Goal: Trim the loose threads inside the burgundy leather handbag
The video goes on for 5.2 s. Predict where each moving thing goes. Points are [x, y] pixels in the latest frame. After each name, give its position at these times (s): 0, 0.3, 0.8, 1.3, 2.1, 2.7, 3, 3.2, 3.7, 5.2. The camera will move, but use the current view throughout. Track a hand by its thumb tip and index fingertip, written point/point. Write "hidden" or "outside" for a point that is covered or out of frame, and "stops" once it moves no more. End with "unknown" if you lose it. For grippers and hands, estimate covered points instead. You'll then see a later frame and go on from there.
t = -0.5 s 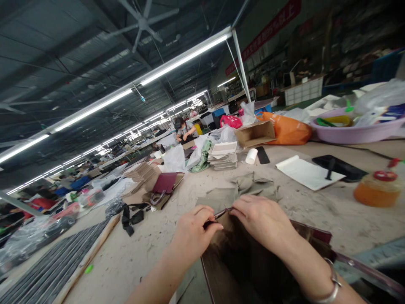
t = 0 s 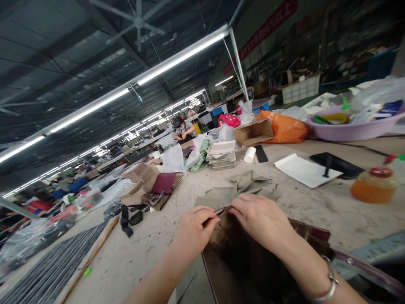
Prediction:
burgundy leather handbag: [252, 262] [252, 262] [251, 260] [249, 261] [250, 265] [250, 264] [252, 264] [252, 264] [252, 264] [240, 284]
left hand: [216, 218]/[218, 219] [214, 217]/[215, 219] [216, 217]/[216, 222] [215, 217]/[212, 209] [220, 222]/[218, 230] [218, 220]/[213, 229] [217, 221]/[214, 229] [221, 230]/[217, 230] [208, 225]/[212, 232] unknown
right hand: [234, 208]/[239, 214] [232, 208]/[238, 215] [232, 208]/[235, 212] [226, 210]/[230, 214] [222, 213]/[217, 210] [221, 213]/[219, 219] [221, 213]/[219, 218] [222, 212]/[220, 217] [222, 212]/[223, 216] [254, 260]/[246, 226]

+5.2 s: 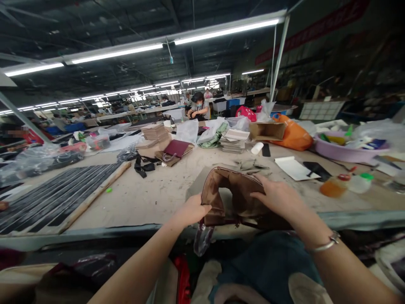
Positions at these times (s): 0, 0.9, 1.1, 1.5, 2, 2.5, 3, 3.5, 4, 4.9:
burgundy leather handbag: [239, 201] [227, 218] [229, 220] [233, 220] [233, 215] [230, 212] [238, 212] [244, 206] [249, 211] [252, 208]
right hand: [253, 190]/[253, 175] [232, 190]/[223, 177] [234, 187]/[220, 185] [238, 192]/[233, 194] [233, 187]/[230, 190] [231, 182]/[231, 187] [240, 184]/[237, 179] [246, 176]/[246, 180] [250, 178]/[249, 183] [251, 177]/[249, 183]

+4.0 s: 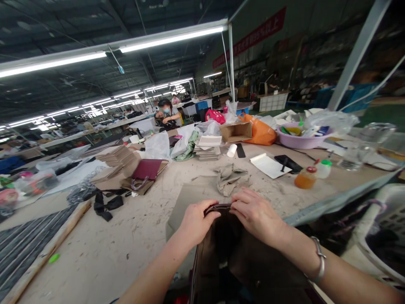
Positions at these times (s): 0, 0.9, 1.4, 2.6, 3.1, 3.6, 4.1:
burgundy leather handbag: [240, 258] [243, 255] [247, 260] [242, 250] [240, 248] [239, 251] [235, 252]
left hand: [217, 213]/[220, 204] [217, 211]/[222, 215] [219, 215]/[223, 221] [211, 200]/[208, 204] [208, 198]/[209, 202] [207, 197]/[206, 202] [206, 204]/[206, 208]
right hand: [232, 208]/[232, 213] [233, 209]/[233, 216] [237, 213]/[238, 222] [228, 198]/[224, 196] [226, 197]/[224, 200] [218, 197]/[220, 199] [219, 202]/[220, 201]

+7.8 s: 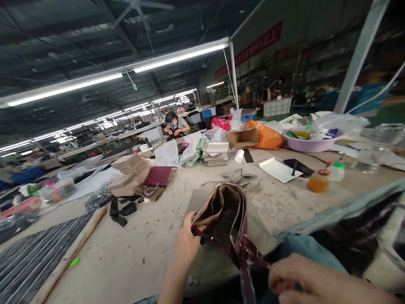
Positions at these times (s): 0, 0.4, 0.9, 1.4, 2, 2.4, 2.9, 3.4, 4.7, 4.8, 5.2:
left hand: [201, 226]/[196, 212] [203, 224]/[201, 215] [202, 234]/[202, 229] [200, 231]/[201, 230] [199, 232]/[200, 230] [197, 239]/[199, 229] [198, 225]/[194, 219] [197, 220]/[197, 226] [200, 210]/[198, 216] stops

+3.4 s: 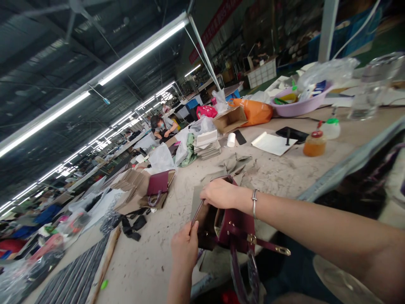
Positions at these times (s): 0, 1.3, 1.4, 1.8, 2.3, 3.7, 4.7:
left hand: [195, 223]/[198, 228] [196, 212]/[197, 217] [196, 211]/[197, 217] [195, 210]/[196, 216] [203, 199]/[202, 203] [204, 197]/[203, 204] [208, 195]/[204, 201]
right hand: [206, 201]/[207, 201] [214, 195]/[211, 192] [214, 192]/[213, 191] [210, 189]/[212, 189] [210, 188]/[212, 188] [214, 186]/[217, 187] [219, 190]/[222, 192]

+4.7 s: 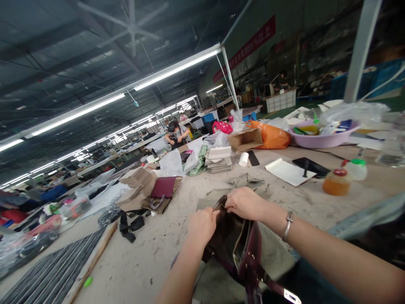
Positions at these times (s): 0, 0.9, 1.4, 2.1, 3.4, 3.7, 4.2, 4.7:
burgundy leather handbag: [234, 243] [233, 244] [235, 245] [234, 244] [240, 241] [234, 239] [231, 233] [243, 245]
left hand: [216, 211]/[211, 216] [216, 212]/[215, 211] [216, 211]/[214, 219] [217, 211]/[213, 220] [220, 199]/[220, 205] [224, 201]/[222, 205] [218, 195]/[215, 198] [201, 228]/[200, 242]
right hand: [230, 208]/[232, 212] [227, 222]/[229, 218] [226, 204]/[230, 207] [225, 201]/[229, 204] [231, 195]/[230, 185] [249, 257]/[243, 223] [241, 278]/[237, 252] [285, 232]/[258, 210]

